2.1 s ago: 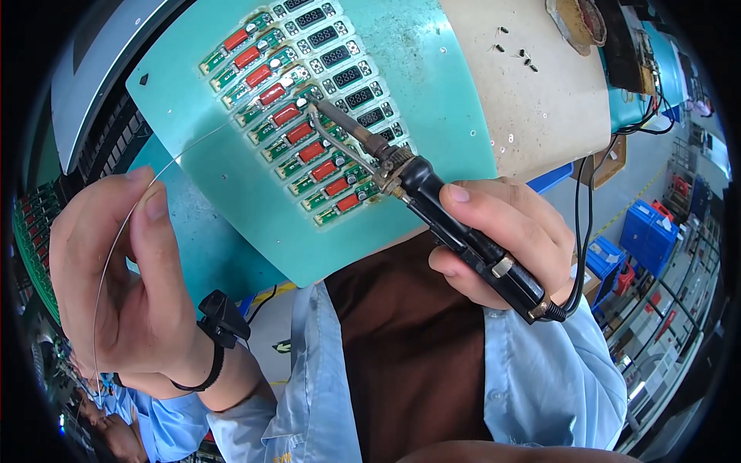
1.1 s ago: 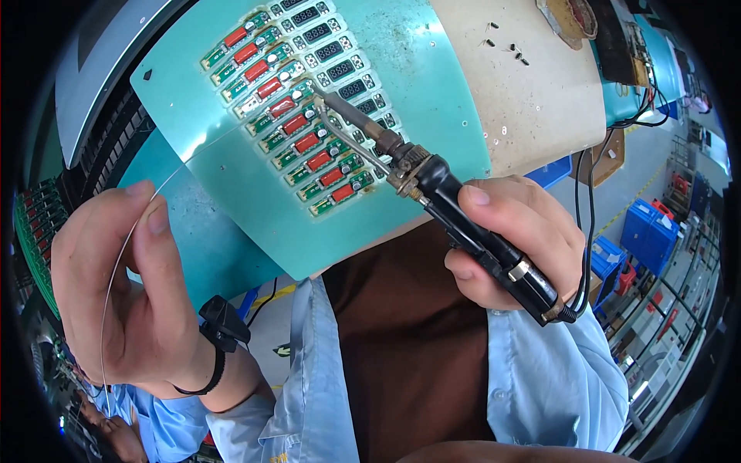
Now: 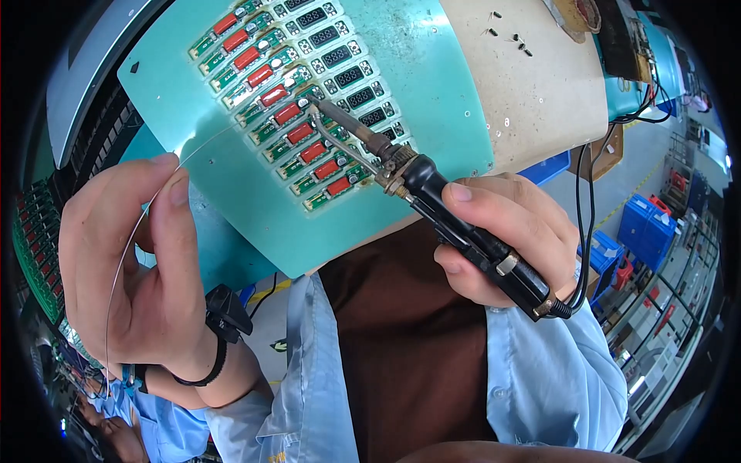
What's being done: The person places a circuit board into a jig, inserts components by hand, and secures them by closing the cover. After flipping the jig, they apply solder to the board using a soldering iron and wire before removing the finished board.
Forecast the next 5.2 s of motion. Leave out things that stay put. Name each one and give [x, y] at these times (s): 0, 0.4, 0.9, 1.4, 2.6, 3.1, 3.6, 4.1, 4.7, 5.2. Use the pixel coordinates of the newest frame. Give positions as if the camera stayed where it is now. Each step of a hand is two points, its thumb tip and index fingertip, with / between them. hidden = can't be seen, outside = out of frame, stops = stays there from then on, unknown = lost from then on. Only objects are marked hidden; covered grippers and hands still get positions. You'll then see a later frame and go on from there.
black soldering iron: [440, 205] [441, 203] [454, 217] [452, 213] [454, 217] [458, 232] [450, 226] [448, 229] [465, 237] [456, 242]
thin solder wire: [173, 174] [164, 175] [177, 182] [185, 181] [183, 187] [195, 193] [204, 192] [207, 187] [200, 204] [217, 201]
left hand: [168, 174]/[155, 155] [155, 178]/[145, 158] [160, 195]/[152, 170] [176, 188]/[167, 166] [174, 193]/[166, 171] [183, 199]/[174, 177] [186, 201]/[179, 178] [192, 191]/[186, 174] [187, 207]/[178, 190] [198, 206]/[194, 188]
right hand: [432, 250]/[447, 187] [437, 249]/[450, 193] [445, 260]/[465, 206] [446, 262]/[470, 199] [442, 272]/[467, 205] [451, 277]/[473, 221] [442, 271]/[462, 220] [439, 275]/[458, 224] [450, 283]/[474, 236] [446, 283]/[467, 239]

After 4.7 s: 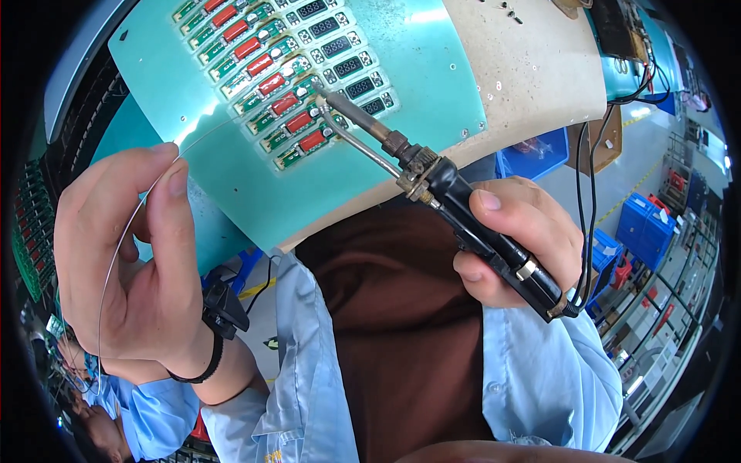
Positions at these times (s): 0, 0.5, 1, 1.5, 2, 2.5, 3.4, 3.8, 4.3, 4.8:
black soldering iron: [457, 203] [448, 211] [442, 212] [443, 210] [460, 225] [449, 230] [450, 223] [502, 227] [621, 86] [613, 20]
thin solder wire: [171, 163] [188, 160] [198, 159] [191, 153] [190, 166] [199, 167] [177, 156] [104, 172] [97, 327] [89, 329]
left hand: [159, 169]/[149, 146] [169, 167]/[164, 144] [181, 163]/[178, 144] [175, 156]/[172, 137] [173, 167]/[167, 149] [188, 167]/[181, 150] [160, 156]/[154, 136] [110, 184]/[92, 168] [94, 289]/[97, 265] [78, 267]/[83, 238]
right hand: [443, 258]/[468, 197] [438, 259]/[460, 202] [432, 262]/[455, 204] [433, 262]/[454, 203] [446, 269]/[472, 213] [438, 272]/[462, 215] [438, 275]/[465, 216] [467, 276]/[500, 215] [599, 67]/[611, 53] [590, 37]/[576, 15]

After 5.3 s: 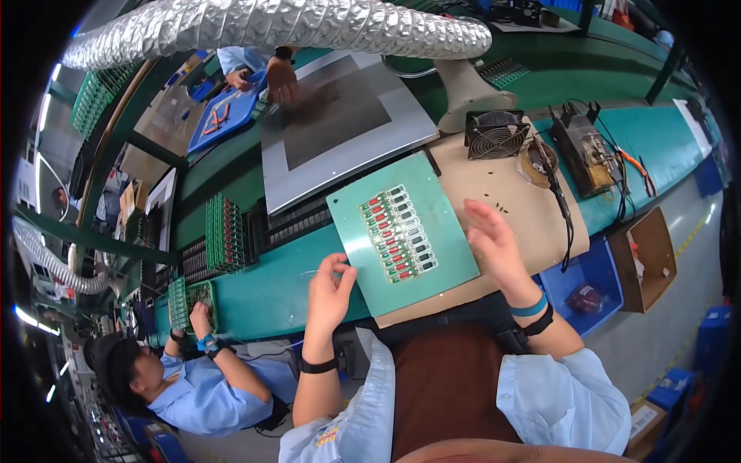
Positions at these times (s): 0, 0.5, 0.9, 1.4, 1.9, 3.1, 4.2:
thin solder wire: [318, 272] [313, 295] [289, 348] [309, 340] [312, 291] [338, 275] [326, 274]
mint green jig: [401, 234] [398, 243] [413, 253] [406, 250] [404, 234] [410, 227] [400, 239]
orange hinged jig cover: hidden hidden [402, 256] [398, 251] [399, 234] [409, 228] [404, 229]
left hand: [348, 268]/[345, 258] [364, 283]/[351, 259] [367, 306]/[368, 283] [371, 308]/[368, 282] [355, 293]/[342, 266] [372, 277]/[357, 262] [362, 285]/[359, 260]
right hand: [475, 229]/[473, 203] [461, 260]/[459, 220] [487, 239]/[474, 213] [472, 250]/[459, 224] [461, 231]/[457, 205] [483, 248]/[479, 222] [491, 253]/[476, 225]

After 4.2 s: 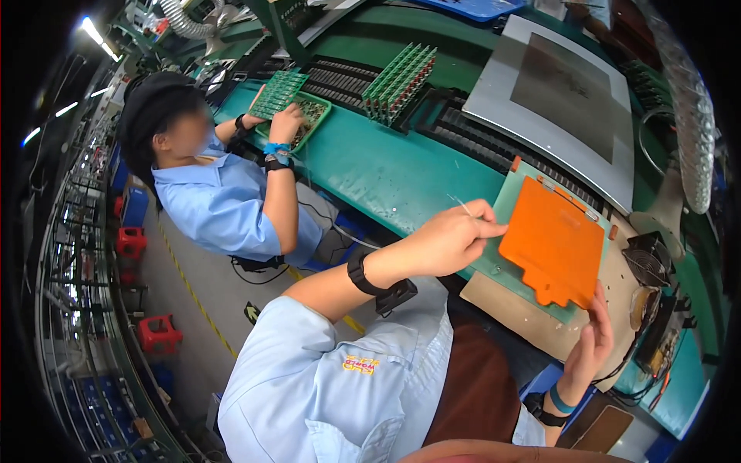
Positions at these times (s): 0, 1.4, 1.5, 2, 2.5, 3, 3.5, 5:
thin solder wire: [465, 208] [474, 182] [473, 191] [474, 182] [484, 181] [483, 198] [437, 156] [393, 169]
orange hinged jig cover: [553, 243] [580, 165] stops
green circuit board panel: hidden [542, 237] [543, 235] [549, 239] [557, 240] [551, 275] [493, 103] [520, 47]
left hand: [485, 248]/[504, 227] [504, 221]/[516, 202] [501, 230]/[514, 210] [499, 220]/[514, 201] [516, 224]/[527, 204] [510, 232]/[515, 229] [462, 109]/[466, 108] [499, 140]/[498, 131]
right hand: [582, 325]/[591, 296] [535, 273]/[556, 244] [534, 274]/[552, 248] [545, 272]/[560, 271] [555, 278]/[564, 270] [574, 305]/[581, 296] [586, 288]/[599, 277] [590, 313]/[599, 299]

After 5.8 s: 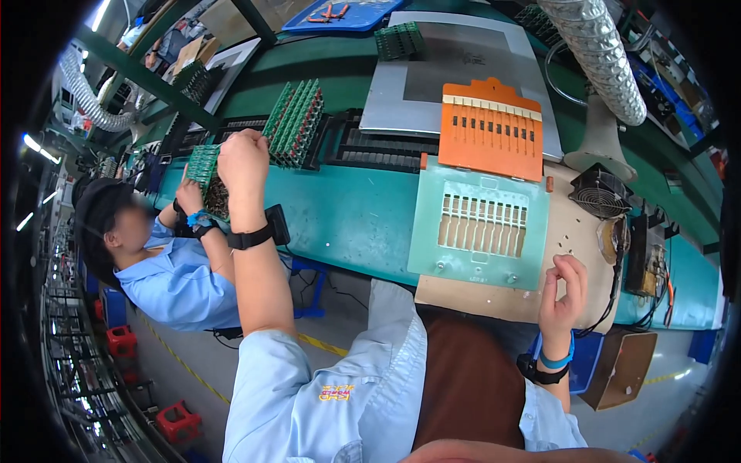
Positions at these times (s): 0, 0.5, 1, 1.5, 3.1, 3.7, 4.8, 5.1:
thin solder wire: [232, 200] [196, 194] [317, 283] [366, 267] [369, 236] [393, 214] [406, 213] [413, 206]
green circuit board panel: [276, 119] [256, 94] [467, 216] [494, 218] [483, 220] stops
left hand: [259, 137]/[256, 139] [234, 135]/[231, 135] [403, 250]/[414, 253] [438, 248]/[449, 237] [427, 238]/[434, 227] [440, 214]/[442, 210] [445, 220]/[445, 215] [454, 216]/[455, 211]
right hand: [553, 274]/[557, 259] [552, 278]/[554, 264] [538, 267]/[521, 261] [536, 256]/[527, 266] [522, 245]/[528, 247] [524, 231]/[527, 229] [507, 227]/[508, 225] [503, 228]/[504, 226]

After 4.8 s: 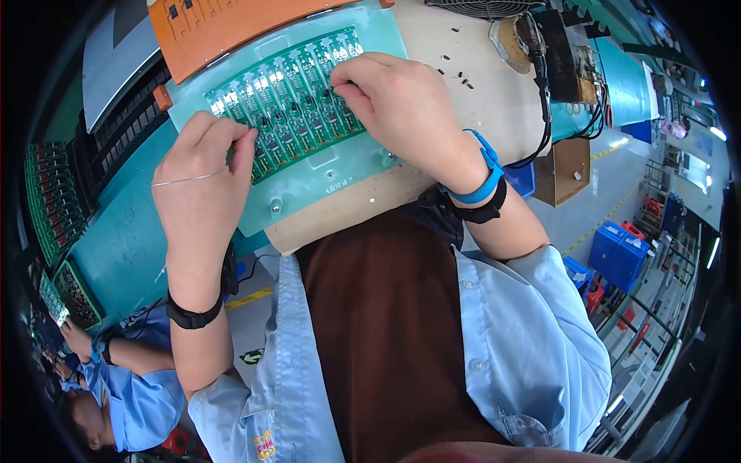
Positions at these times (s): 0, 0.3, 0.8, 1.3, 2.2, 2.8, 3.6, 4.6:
thin solder wire: [189, 178] [185, 166] [200, 153] [195, 149] [195, 186] [207, 202] [181, 198] hidden
orange hinged jig cover: [243, 17] [243, 17] [243, 17] [243, 17] [243, 17] [243, 17] [243, 17] outside
left hand: [246, 138]/[240, 132] [250, 127]/[247, 121] [259, 123]/[254, 124] [256, 123]/[256, 121] [256, 143]/[264, 124] [259, 158]/[265, 127] [247, 142]/[248, 113] [196, 31]/[153, 2]
right hand: [342, 86]/[343, 82] [336, 91]/[336, 87] [315, 96]/[315, 93] [296, 105]/[296, 103] [308, 121]/[298, 108] [327, 143]/[294, 112] [355, 82]/[352, 76] [384, 83]/[375, 72]

